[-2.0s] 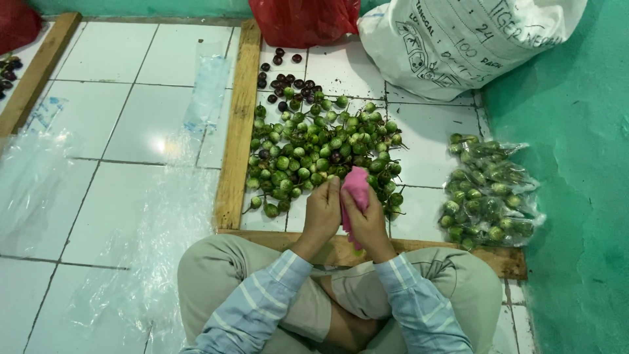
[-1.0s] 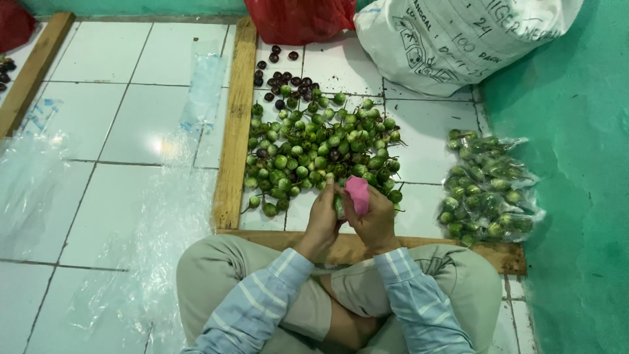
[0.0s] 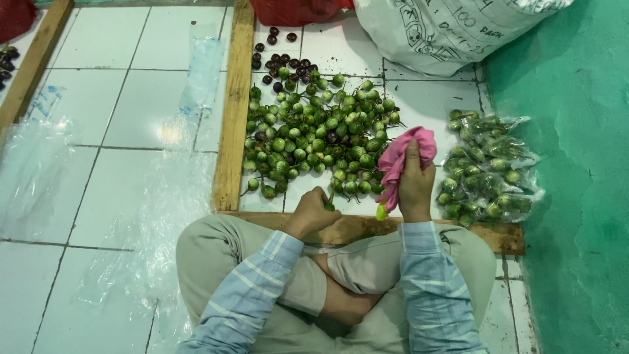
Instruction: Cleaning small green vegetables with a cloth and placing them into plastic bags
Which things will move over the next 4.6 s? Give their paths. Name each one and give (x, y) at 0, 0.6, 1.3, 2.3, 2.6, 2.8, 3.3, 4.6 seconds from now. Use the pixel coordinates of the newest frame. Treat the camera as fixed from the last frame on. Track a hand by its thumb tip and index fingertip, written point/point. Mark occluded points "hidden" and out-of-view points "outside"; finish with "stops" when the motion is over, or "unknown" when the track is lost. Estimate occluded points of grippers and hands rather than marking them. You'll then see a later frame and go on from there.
pink cloth: (401, 160) (408, 162) (406, 164) (354, 170) (346, 176) (355, 174) (346, 178) (366, 166)
larger round green eggplant: (329, 206) (318, 218) (307, 231) stops
small round green eggplant: (281, 186) (281, 186) hidden hidden hidden (340, 178) hidden (330, 172)
left hand: (338, 213)/(325, 205) (318, 219)/(308, 217) (293, 189)/(284, 187) (328, 172)/(331, 173) (335, 175)/(338, 175) (330, 170)/(333, 160) (333, 170)/(332, 154) (321, 166)/(327, 171)
right hand: (411, 144)/(404, 161) (412, 148)/(406, 164) (437, 142)/(415, 139) (367, 154)/(342, 175) (340, 166)/(342, 188) (367, 154)/(351, 185) (345, 164)/(344, 184) (386, 150)/(355, 178)

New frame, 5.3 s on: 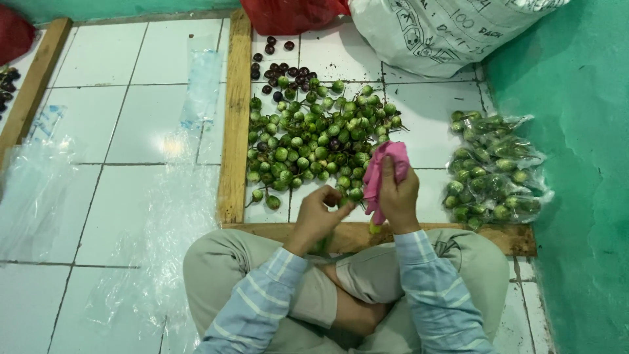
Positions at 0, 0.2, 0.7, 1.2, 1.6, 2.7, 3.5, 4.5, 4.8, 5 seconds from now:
pink cloth: (383, 174) (389, 173) (385, 175) (387, 176) (389, 175) (393, 177) (350, 189) (355, 189) (358, 185) (361, 181)
small round green eggplant: (345, 204) (348, 221) hidden hidden hidden (338, 232) stops
small round green eggplant: hidden hidden hidden hidden hidden (293, 184) hidden (338, 177) stops
left hand: (353, 205)/(340, 201) (355, 228)/(345, 218) (345, 233)/(341, 230) (348, 237)/(338, 227) (343, 230)/(338, 222) (302, 176)/(294, 177) (336, 178)/(340, 177) (343, 182)/(343, 171) (332, 176)/(335, 166) (329, 176)/(331, 166)
right hand: (382, 159)/(376, 177) (392, 160)/(388, 176) (387, 161)/(384, 175) (389, 160)/(384, 176) (390, 159)/(385, 174) (392, 160)/(388, 176) (348, 176)/(346, 182) (349, 179)/(348, 183) (350, 178)/(353, 190) (368, 168)/(359, 185)

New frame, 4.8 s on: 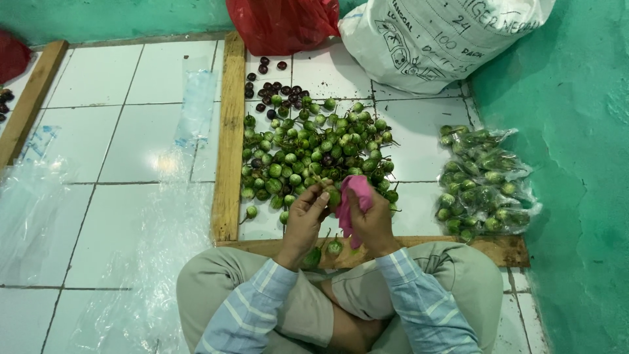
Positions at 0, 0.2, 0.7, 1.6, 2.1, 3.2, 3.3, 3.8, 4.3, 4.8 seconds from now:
small round green eggplant: (333, 198) (332, 196) (335, 209) hidden hidden (329, 194) (329, 194) (326, 211) (331, 205) (337, 198)
left hand: (328, 192)/(331, 182) (325, 193)/(327, 182) (343, 214)/(341, 200) (337, 202)/(334, 194) (333, 195)/(339, 195) (330, 194)/(337, 201) (330, 192)/(337, 194) (341, 211)/(336, 201) (337, 200)/(338, 189) (335, 192)/(337, 188)
right hand: (346, 195)/(349, 206) (364, 184)/(355, 202) (338, 195)/(339, 197) (341, 190)/(337, 186) (347, 189)/(344, 194) (340, 193)/(338, 199) (339, 193)/(338, 200) (336, 199)/(340, 198) (347, 181)/(339, 192) (346, 189)/(344, 195)

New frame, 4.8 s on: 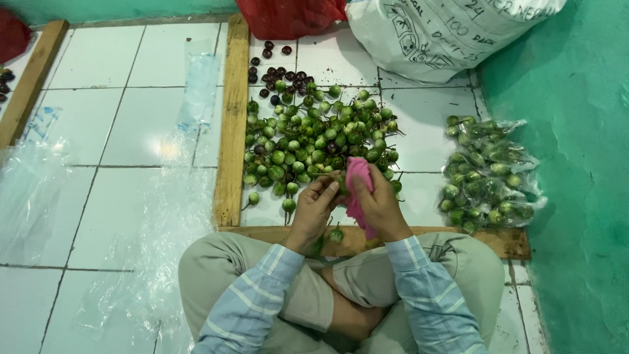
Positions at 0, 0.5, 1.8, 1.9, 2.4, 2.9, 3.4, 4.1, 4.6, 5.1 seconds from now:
pink cloth: (359, 190) (381, 178) (357, 164) stops
small round green eggplant: (340, 186) (345, 204) hidden hidden (318, 250) stops
small clear plastic bag: hidden hidden hidden hidden hidden hidden hidden (145, 247) (192, 198) (273, 166)
left hand: (338, 181)/(340, 177) (355, 200)/(348, 194) (356, 240)/(349, 225) (352, 236)/(349, 226) (332, 226)/(320, 218) (252, 228)/(245, 218) (179, 252)/(169, 247) (144, 248)/(148, 237) (184, 210)/(183, 206) (263, 190)/(267, 179)
right hand: (350, 177)/(347, 184) (376, 160)/(373, 167) (358, 174)/(389, 151) (363, 179)/(377, 159) (344, 218)/(348, 205) (269, 241)/(266, 228) (179, 220)/(196, 227) (170, 217)/(186, 215) (215, 181)/(213, 175) (303, 186)/(302, 181)

